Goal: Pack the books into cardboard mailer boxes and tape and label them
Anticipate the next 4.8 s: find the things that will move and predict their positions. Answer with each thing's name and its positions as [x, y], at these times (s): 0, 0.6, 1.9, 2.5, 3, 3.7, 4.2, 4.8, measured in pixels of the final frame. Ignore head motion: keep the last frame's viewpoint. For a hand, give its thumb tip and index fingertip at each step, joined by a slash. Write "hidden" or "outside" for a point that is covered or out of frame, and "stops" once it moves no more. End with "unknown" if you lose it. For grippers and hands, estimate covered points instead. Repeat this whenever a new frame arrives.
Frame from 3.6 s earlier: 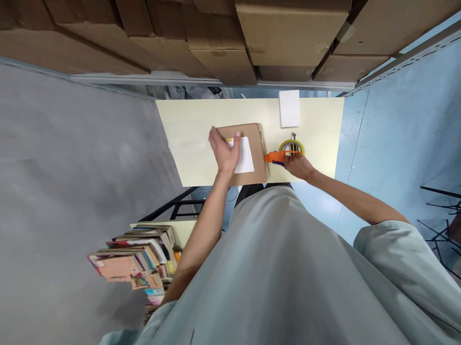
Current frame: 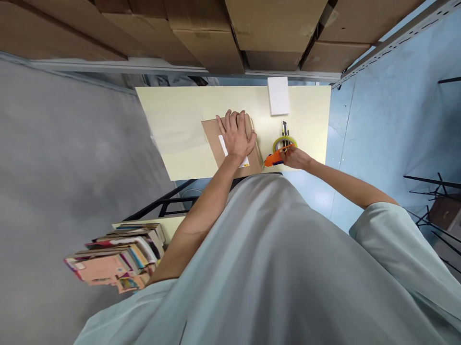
brown cardboard mailer box with white label: [232, 147] [232, 146] [237, 148] [236, 145] [236, 141] [233, 121] [231, 134] [238, 134]
orange tape dispenser with tape roll: [281, 151] [284, 141] [313, 131] stops
left hand: [256, 131]/[246, 112] [254, 129]/[244, 111] [244, 133]/[229, 115] [240, 164]/[229, 151] [207, 155]/[219, 143] [197, 122]/[207, 108] [232, 147]/[230, 131] [212, 126]/[211, 121]
right hand: [286, 156]/[278, 152] [289, 148]/[287, 144] [299, 135]/[303, 136] [248, 154]/[254, 143] [262, 136]/[254, 128] [262, 113]/[247, 114] [256, 136]/[265, 124] [256, 132]/[269, 122]

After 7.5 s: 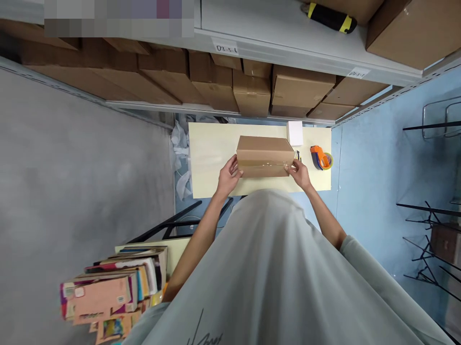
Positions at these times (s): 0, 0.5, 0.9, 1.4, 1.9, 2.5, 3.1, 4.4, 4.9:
brown cardboard mailer box with white label: [265, 156] [266, 168] [264, 167] [264, 161] [271, 154] [264, 162] [262, 159] [340, 181] [389, 184]
left hand: [244, 171]/[237, 155] [246, 172]/[243, 167] [240, 155]/[241, 154] [241, 167]/[239, 159] [247, 156]/[245, 156] [250, 164]/[246, 154] [246, 172]/[247, 166] [312, 199]/[312, 176] [364, 196]/[354, 181]
right hand: [284, 167]/[286, 161] [282, 175]/[285, 172] [284, 163]/[282, 155] [284, 166]/[284, 159] [294, 159]/[290, 157] [278, 165]/[275, 156] [275, 182]/[275, 167] [347, 205]/[331, 191] [382, 197]/[364, 194]

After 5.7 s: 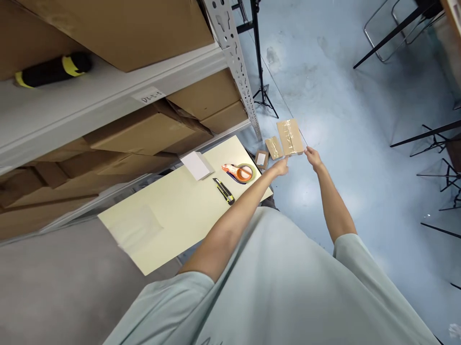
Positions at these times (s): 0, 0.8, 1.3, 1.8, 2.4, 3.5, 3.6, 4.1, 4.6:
brown cardboard mailer box with white label: [290, 137] [244, 184] hidden hidden hidden hidden hidden hidden hidden
small pink picture book: outside outside outside outside outside [91, 291] [99, 266] [104, 253] [84, 263]
left hand: [292, 169]/[293, 158] [201, 252]/[200, 238] outside outside outside [99, 297]/[109, 282] [115, 280]/[119, 267] [90, 269]/[114, 250] [77, 277]/[93, 261]
right hand: [301, 146]/[302, 147] [211, 213]/[218, 206] outside outside outside [86, 309]/[107, 278] [90, 289]/[117, 261] [88, 256]/[124, 235] [76, 274]/[112, 247]

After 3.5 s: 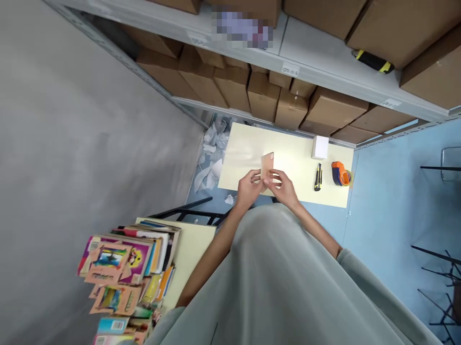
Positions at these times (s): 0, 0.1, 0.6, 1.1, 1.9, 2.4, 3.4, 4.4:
small pink picture book: [267, 171] [283, 161] [291, 157] [288, 154] [288, 161] [291, 160] [287, 163] [284, 160]
left hand: [267, 178]/[266, 174] [281, 176]/[281, 170] [283, 159]/[279, 158] [277, 157]/[274, 155] [282, 162]/[277, 163] [287, 163]/[283, 161] [279, 161]/[275, 154] [275, 160]/[271, 160]
right hand: [264, 179]/[269, 171] [276, 170]/[279, 165] [301, 152]/[296, 155] [294, 157]/[296, 157] [298, 161]/[296, 159] [304, 157]/[291, 162] [297, 159]/[290, 161] [292, 162]/[290, 161]

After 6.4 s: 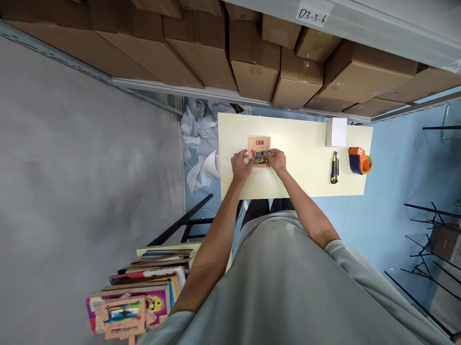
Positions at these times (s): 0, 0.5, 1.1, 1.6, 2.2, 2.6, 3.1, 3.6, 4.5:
small pink picture book: [259, 151] [270, 153] [302, 158] [315, 154] [299, 149] [262, 137] [237, 130] stops
translucent white foam wrap sheet: [228, 157] [228, 157] [250, 159] [258, 162] [260, 167] [255, 168] [261, 166] [262, 168] [274, 165]
left hand: [252, 159]/[248, 151] [249, 165]/[250, 156] [282, 167]/[284, 168] [284, 170]/[287, 171] [284, 172]/[287, 172] [282, 178]/[288, 174] [265, 182]/[272, 174] [260, 178]/[270, 171] [265, 175]/[270, 172]
right hand: [263, 154]/[265, 155] [271, 153]/[275, 157] [305, 158]/[307, 163] [318, 153]/[316, 157] [303, 147]/[304, 152] [264, 136]/[267, 140] [259, 148]/[261, 142] [276, 169]/[277, 167] [317, 165]/[316, 164]

